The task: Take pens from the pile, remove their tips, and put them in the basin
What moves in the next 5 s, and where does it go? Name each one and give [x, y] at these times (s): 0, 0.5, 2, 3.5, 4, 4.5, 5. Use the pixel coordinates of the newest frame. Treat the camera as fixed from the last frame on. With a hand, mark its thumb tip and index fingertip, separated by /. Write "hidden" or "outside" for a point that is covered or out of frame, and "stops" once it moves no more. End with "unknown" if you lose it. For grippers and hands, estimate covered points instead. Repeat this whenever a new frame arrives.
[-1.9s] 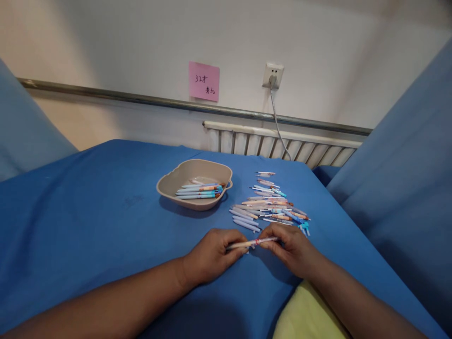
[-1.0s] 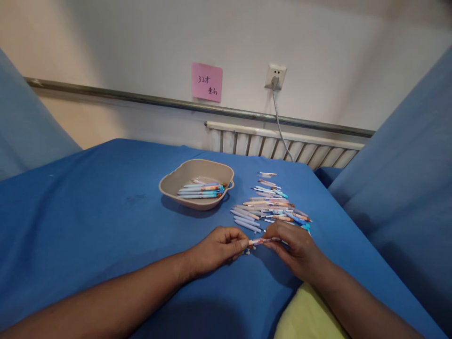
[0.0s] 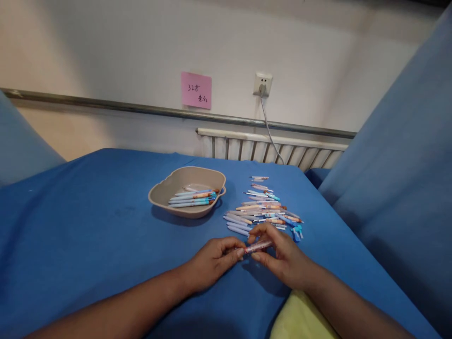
pink patterned pen top: [259, 246] [259, 242] [257, 252] [259, 251] [249, 255] [252, 253] [262, 259]
left hand: [247, 254]/[249, 261] [247, 251]/[247, 254] [242, 261]/[242, 261] [239, 263]/[243, 259] [238, 264]/[241, 259] [238, 260]/[240, 263] [242, 263]/[236, 259]
right hand: [254, 255]/[251, 239] [251, 247]/[253, 246] [257, 256]/[254, 254] [253, 253]/[259, 260] [248, 253]/[258, 267] [251, 257]/[252, 259] [256, 265]/[256, 262]

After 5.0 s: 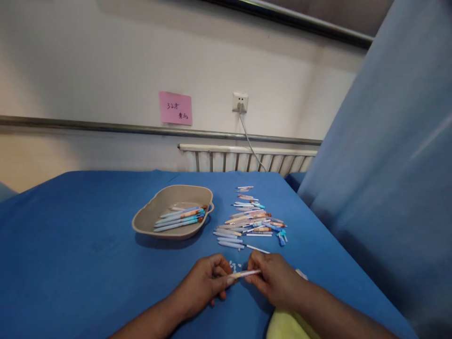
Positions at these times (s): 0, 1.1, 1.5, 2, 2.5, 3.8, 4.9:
cream pen barrel with refill: [239, 275] [221, 258] [223, 259] [226, 251] [226, 241] [228, 248] [224, 236]
pink patterned pen top: [255, 271] [246, 265] [243, 262] [244, 257] [244, 248] [259, 237] hidden
left hand: [237, 279]/[230, 276] [231, 260]/[230, 263] [233, 264]/[231, 267] [236, 249]/[228, 255] [237, 241]/[235, 244] [236, 251]/[236, 249] [228, 237]/[230, 236]
right hand: [249, 278]/[249, 275] [244, 268]/[244, 268] [243, 268]/[241, 268] [245, 260]/[242, 262] [245, 243]/[242, 252] [256, 236]/[260, 244] [249, 252]/[249, 253]

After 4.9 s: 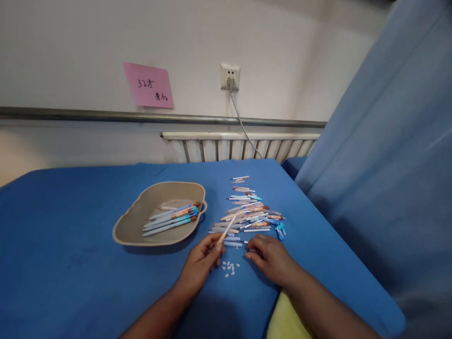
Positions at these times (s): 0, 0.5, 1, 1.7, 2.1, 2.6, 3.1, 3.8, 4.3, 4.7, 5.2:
cream pen barrel with refill: [221, 240] [223, 241] [226, 245] [229, 256] [234, 263] [238, 268] [237, 267] [237, 263] [220, 249] stops
orange pen top with brown end: hidden hidden [264, 226] [264, 233] [255, 248] [255, 254] [253, 256] [254, 255] [246, 254] stops
left hand: [225, 242]/[227, 239] [227, 245]/[228, 240] [229, 249]/[232, 241] [237, 259]/[243, 249] [242, 266]/[248, 262] [246, 270]/[250, 270] [242, 263]/[246, 268] [243, 263]/[232, 269] [227, 244]/[226, 255] [231, 247]/[231, 247] [227, 241]/[224, 259]
right hand: [248, 254]/[248, 254] [265, 232]/[258, 223] [263, 229]/[258, 227] [264, 229]/[267, 233] [250, 249]/[256, 250] [247, 259]/[254, 259] [246, 262]/[249, 262] [246, 260]/[251, 262] [245, 256]/[244, 260] stops

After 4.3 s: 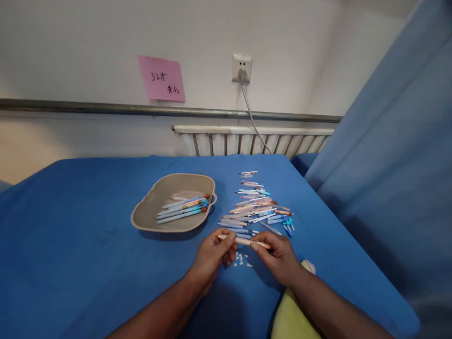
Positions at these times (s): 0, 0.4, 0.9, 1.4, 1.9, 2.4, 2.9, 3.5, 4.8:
cream pen barrel with refill: [229, 238] [227, 238] [228, 240] [231, 240] [231, 239] [231, 240] [245, 247] [241, 252] [236, 243]
orange pen top with brown end: [254, 244] [254, 243] [253, 245] [254, 244] [253, 242] [255, 241] [260, 236] [256, 245] [245, 236]
left hand: [236, 233]/[234, 244] [240, 237]/[239, 237] [235, 231]/[232, 247] [236, 234]/[233, 245] [238, 234]/[235, 248] [244, 244]/[236, 248] [248, 253]/[244, 253] [251, 257]/[250, 250] [239, 245]/[242, 253]
right hand: [253, 246]/[251, 249] [252, 244]/[252, 249] [252, 245]/[250, 249] [253, 246]/[251, 249] [253, 243]/[250, 247] [253, 243]/[252, 246] [256, 238]/[255, 238] [249, 253]/[248, 249] [258, 237]/[258, 240]

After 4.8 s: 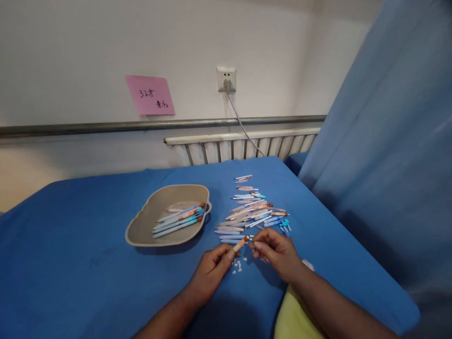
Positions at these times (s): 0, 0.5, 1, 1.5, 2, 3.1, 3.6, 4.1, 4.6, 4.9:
orange pen top with brown end: [242, 243] [247, 247] stops
left hand: [236, 253]/[239, 261] [240, 256]/[239, 269] [240, 257]/[241, 267] [241, 258]/[241, 268] [242, 259]/[242, 269] [243, 258]/[242, 271] [243, 258]/[241, 270] [244, 258]/[243, 271] [244, 257]/[246, 265] [244, 257]/[246, 266]
right hand: [254, 243]/[254, 246] [260, 240]/[255, 241] [261, 240]/[258, 244] [261, 244]/[257, 248] [260, 241]/[263, 247] [259, 243]/[260, 250] [261, 239]/[260, 242] [261, 244]/[260, 249] [265, 238]/[259, 238] [261, 241]/[259, 244]

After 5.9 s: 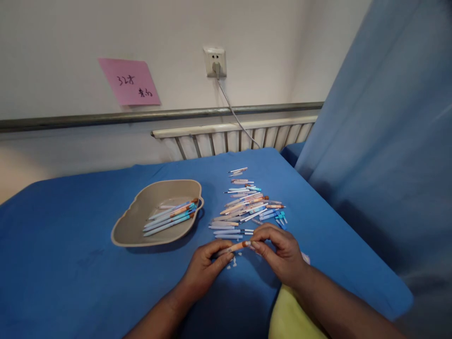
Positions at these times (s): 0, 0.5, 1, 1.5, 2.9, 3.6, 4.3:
cream pen barrel with refill: [225, 250] [223, 249] [222, 247] [222, 249] [222, 250] [209, 239] [216, 237]
orange pen top with brown end: [240, 246] [239, 245] [237, 243] [237, 246] [237, 241] [215, 225] [222, 227]
left hand: [235, 254]/[238, 251] [232, 253]/[236, 249] [229, 251]/[233, 247] [231, 253]/[234, 251] [232, 251]/[236, 248] [216, 235]/[220, 234] [222, 237]/[222, 245]
right hand: [255, 244]/[251, 245] [256, 244]/[252, 247] [252, 243]/[248, 247] [246, 243]/[248, 246] [264, 220]/[264, 228] [263, 221]/[268, 224] [286, 204]/[290, 209]

